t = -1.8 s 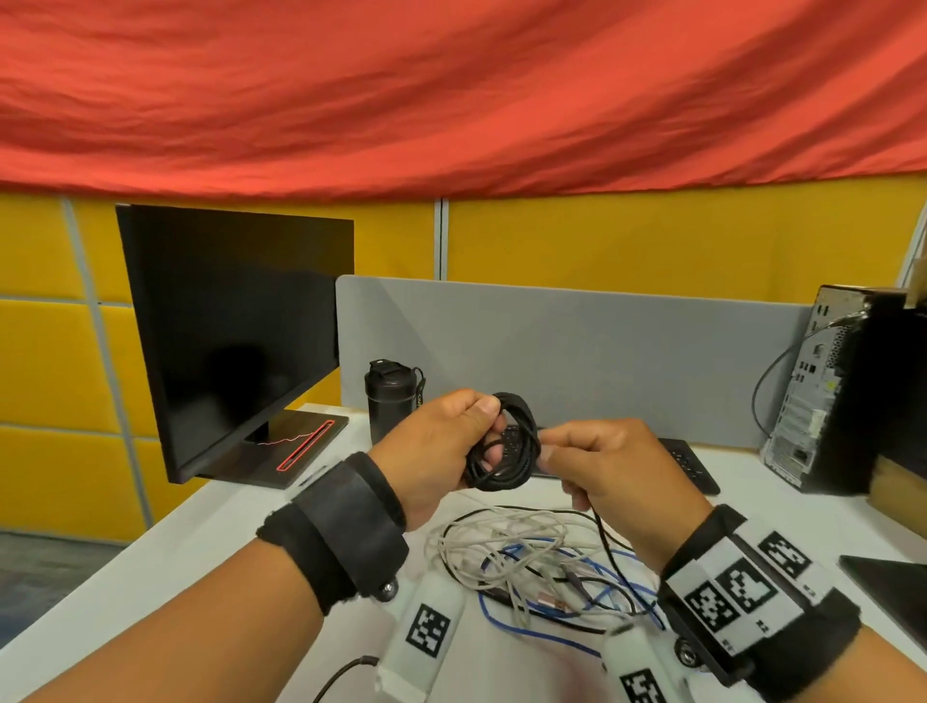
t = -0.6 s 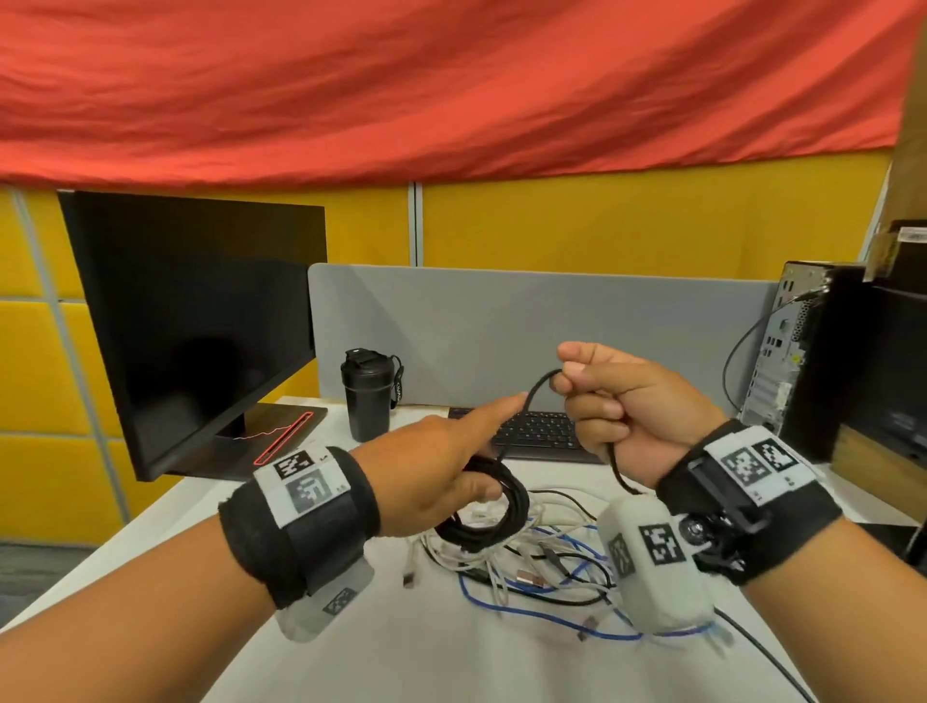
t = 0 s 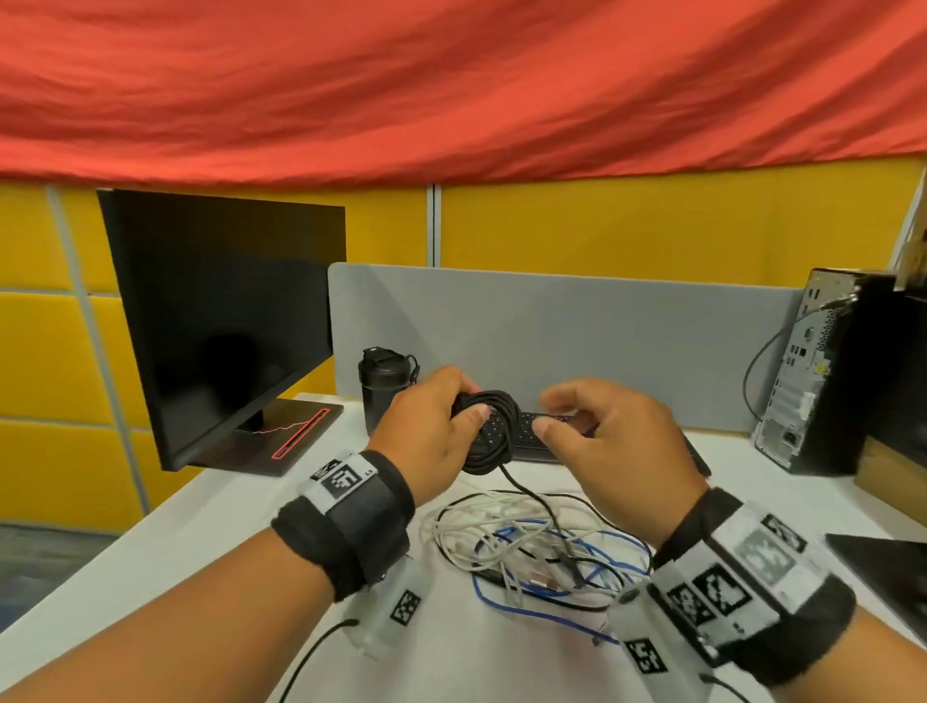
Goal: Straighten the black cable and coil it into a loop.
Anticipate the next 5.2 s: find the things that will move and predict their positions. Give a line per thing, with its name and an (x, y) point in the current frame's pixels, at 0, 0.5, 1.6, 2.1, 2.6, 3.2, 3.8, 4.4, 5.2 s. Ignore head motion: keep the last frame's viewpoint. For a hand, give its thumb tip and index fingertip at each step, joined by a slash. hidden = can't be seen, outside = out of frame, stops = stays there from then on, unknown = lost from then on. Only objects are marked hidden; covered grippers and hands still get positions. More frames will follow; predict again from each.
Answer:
black cable: (488, 431) (498, 454) (498, 476) (487, 473) (520, 485) (500, 480) (483, 473) (500, 517) (506, 481)
left hand: (485, 401)/(479, 401) (488, 429)/(494, 421) (492, 443)/(490, 442) (496, 454)/(496, 439) (521, 474)/(515, 457) (497, 448)/(507, 443) (502, 442)/(485, 435) (518, 486)/(518, 442) (503, 448)/(513, 439)
right hand: (533, 420)/(533, 401) (521, 434)/(518, 387) (543, 441)/(543, 451) (497, 475)/(506, 451) (517, 411)/(510, 406) (520, 505)/(518, 503) (488, 471)/(484, 418) (514, 434)/(521, 434) (505, 472)/(510, 443)

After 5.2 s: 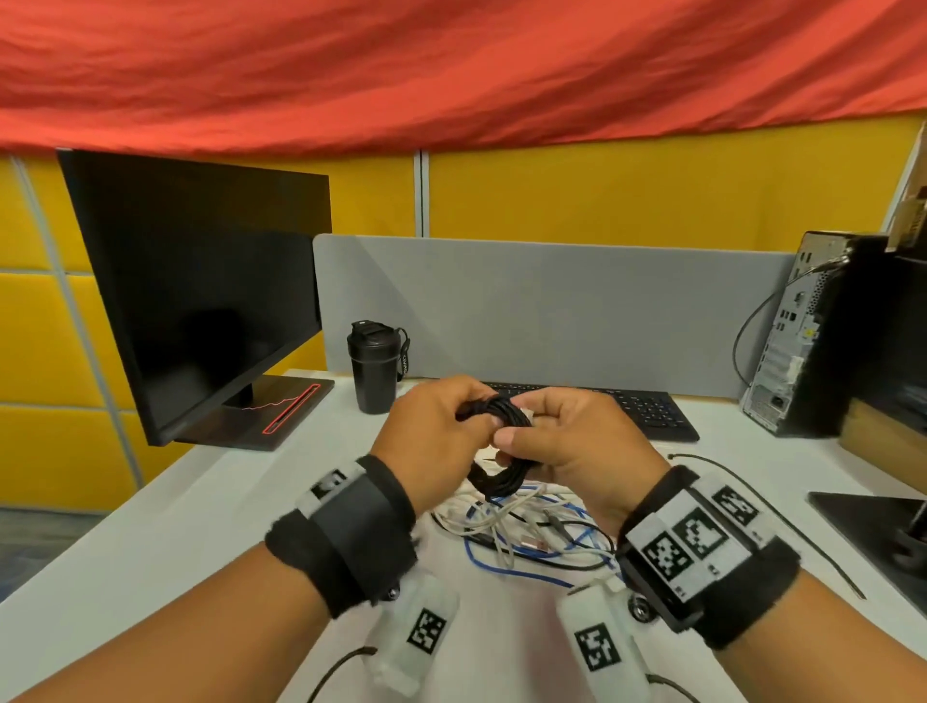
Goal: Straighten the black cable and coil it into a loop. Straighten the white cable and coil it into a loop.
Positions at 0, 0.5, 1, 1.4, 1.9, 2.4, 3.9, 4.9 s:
black cable: (495, 445) (476, 436) (464, 451) (419, 429) (363, 442) (371, 453) stops
white cable: (503, 520) (503, 520) (503, 520) (503, 520) (503, 520) (503, 520) (546, 324) (584, 384)
left hand: (492, 413)/(502, 404) (478, 406)/(496, 400) (458, 416)/(458, 419) (400, 408)/(405, 409) (349, 425)/(347, 434) (354, 432)/(348, 432) (447, 323)/(457, 310) (441, 373)/(465, 377)
right hand: (494, 437)/(499, 409) (488, 435)/(482, 395) (465, 414)/(465, 423) (458, 413)/(464, 384) (526, 458)/(519, 459) (537, 488)/(510, 466) (615, 286)/(611, 290) (633, 313)/(628, 304)

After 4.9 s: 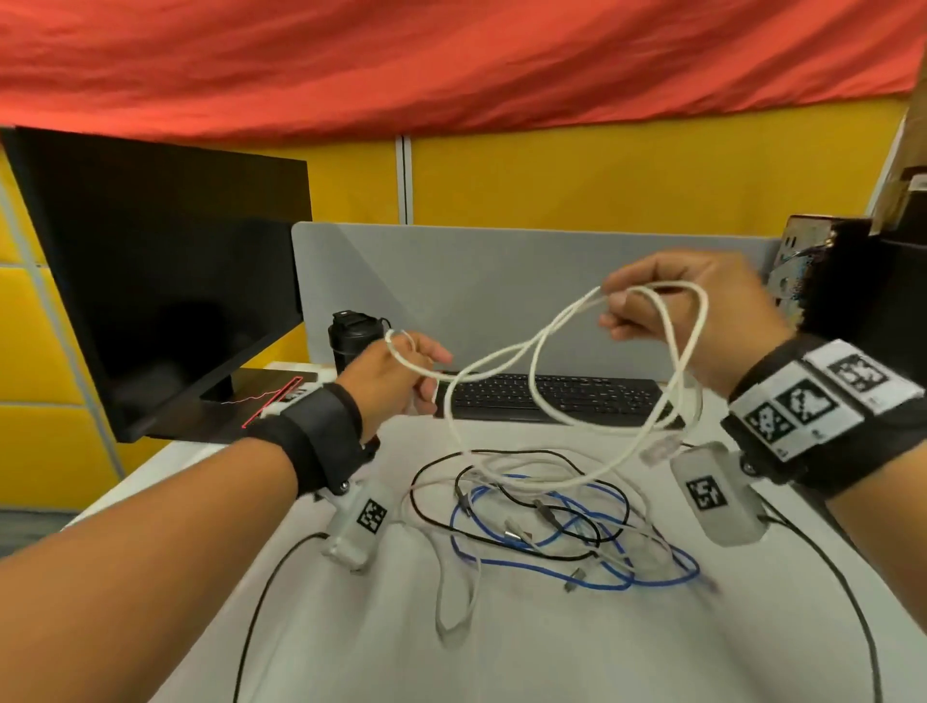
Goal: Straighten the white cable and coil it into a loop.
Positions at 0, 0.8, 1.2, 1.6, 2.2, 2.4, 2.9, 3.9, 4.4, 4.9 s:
white cable: (558, 370) (442, 477) (404, 558) (391, 592) (356, 572) (332, 576) (262, 681) (231, 667) (234, 653) outside
left hand: (421, 363)/(445, 367) (460, 292)/(496, 317) (417, 271)/(441, 276) (451, 259)/(470, 262) (406, 508)/(395, 545) (379, 502)/(349, 556) (206, 536)/(215, 568) (162, 578)/(210, 560) (190, 561)/(216, 583) outside
right hand: (613, 297)/(608, 288) (485, 661)/(424, 507) (395, 666)/(373, 573) (371, 491)/(370, 508) (386, 539)/(421, 518) (379, 515)/(399, 486) (367, 550)/(341, 545) (395, 574)/(371, 586) (410, 681)/(352, 699) (343, 663)/(334, 662)

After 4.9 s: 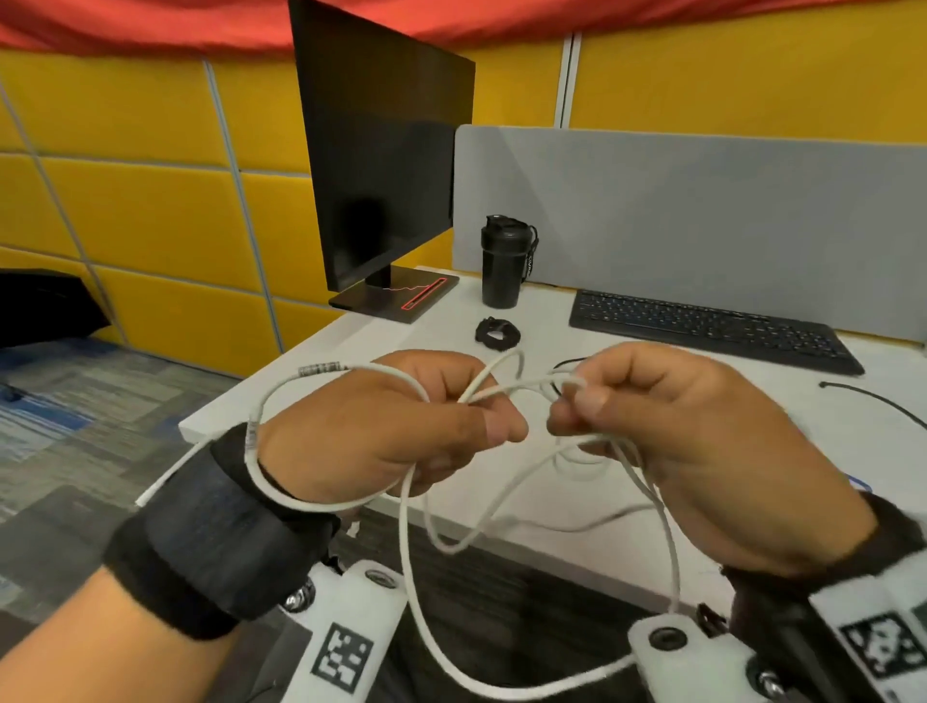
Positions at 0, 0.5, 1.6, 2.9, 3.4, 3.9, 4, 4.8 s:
white cable: (485, 464) (383, 401) (557, 479) (591, 390) (598, 375) (622, 569) (519, 438) (544, 440)
left hand: (498, 428)/(509, 433) (349, 392)/(360, 380) (457, 346)/(466, 296) (499, 353)/(517, 304) (505, 367)/(525, 403) (540, 359)/(560, 377) (509, 344)/(538, 366) (553, 399)/(592, 428)
right hand: (575, 405)/(568, 402) (693, 366)/(661, 330) (616, 374)/(590, 390) (722, 321)/(674, 317) (668, 343)/(642, 312) (556, 426)/(534, 445) (516, 466)/(493, 478) (582, 391)/(566, 403)

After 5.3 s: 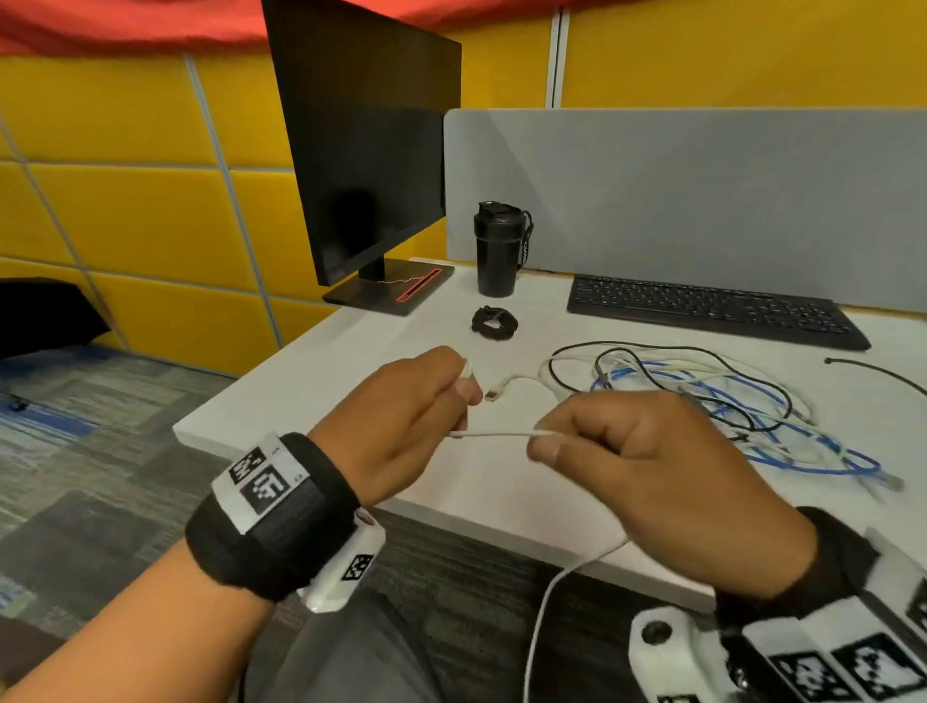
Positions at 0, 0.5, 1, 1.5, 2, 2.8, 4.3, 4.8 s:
white cable: (492, 432) (493, 391) (488, 425) (507, 426) (495, 425) (457, 367) (474, 367) (631, 331)
left hand: (464, 375)/(470, 406) (497, 338)/(535, 359) (458, 366)/(465, 397) (533, 364)/(561, 406) (478, 384)/(471, 418) (454, 296)/(517, 332) (466, 322)/(472, 361) (626, 291)/(633, 336)
right hand: (532, 441)/(534, 464) (541, 425)/(520, 435) (553, 428)/(539, 448) (564, 395)/(556, 410) (548, 426)/(545, 441) (479, 487)/(453, 498) (567, 385)/(541, 320) (677, 305)/(650, 283)

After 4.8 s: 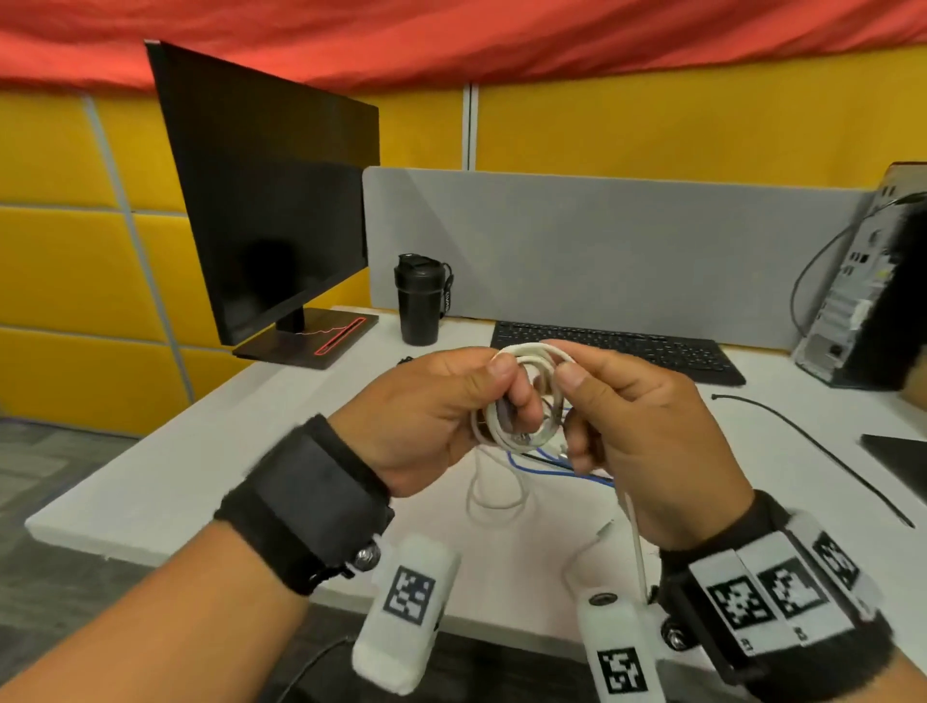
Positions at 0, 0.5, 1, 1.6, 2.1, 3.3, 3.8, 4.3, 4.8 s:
white cable: (523, 397) (552, 305) (557, 328) (518, 308) (492, 296) (501, 282) (492, 278) (501, 279) (490, 278)
left hand: (515, 359)/(524, 402) (528, 274)/(546, 295) (537, 316)/(556, 318) (499, 282)/(513, 276) (474, 270)/(488, 271) (482, 255)/(511, 258) (472, 260)/(496, 260) (477, 260)/(501, 255) (465, 258)/(488, 255)
right hand: (562, 371)/(537, 351) (561, 283)/(547, 271) (568, 307)/(550, 304) (542, 319)/(532, 328) (519, 291)/(511, 286) (514, 253)/(483, 264) (497, 256)/(509, 256) (525, 202)/(520, 198) (568, 147)/(568, 149)

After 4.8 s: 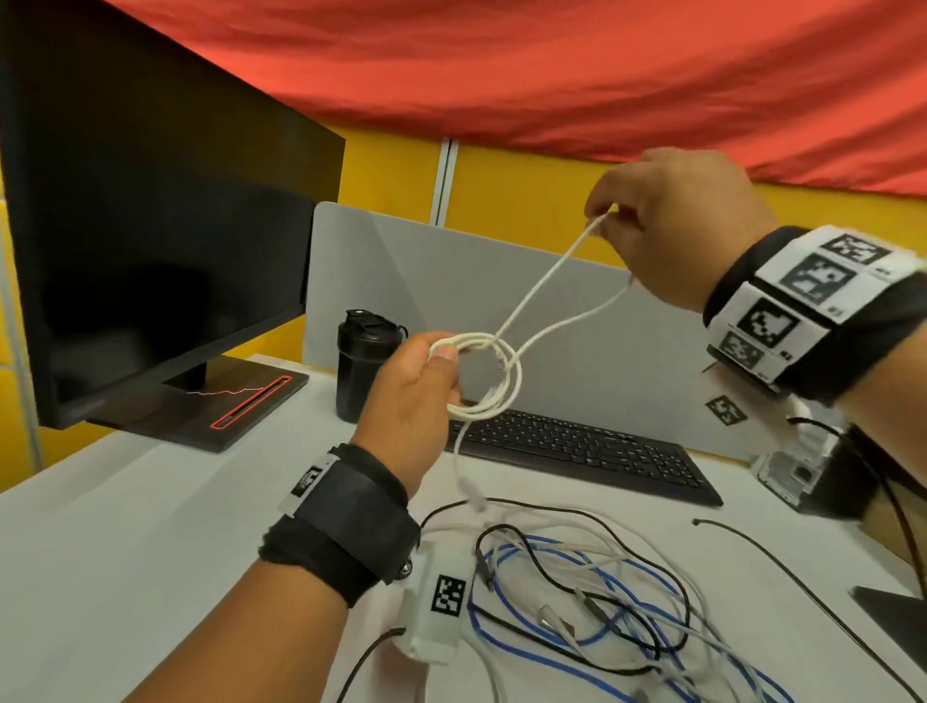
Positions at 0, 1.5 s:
white cable: (478, 374) (465, 329)
left hand: (446, 343)/(478, 344) (442, 319)/(465, 321)
right hand: (598, 228)/(594, 231) (533, 345)/(531, 353)

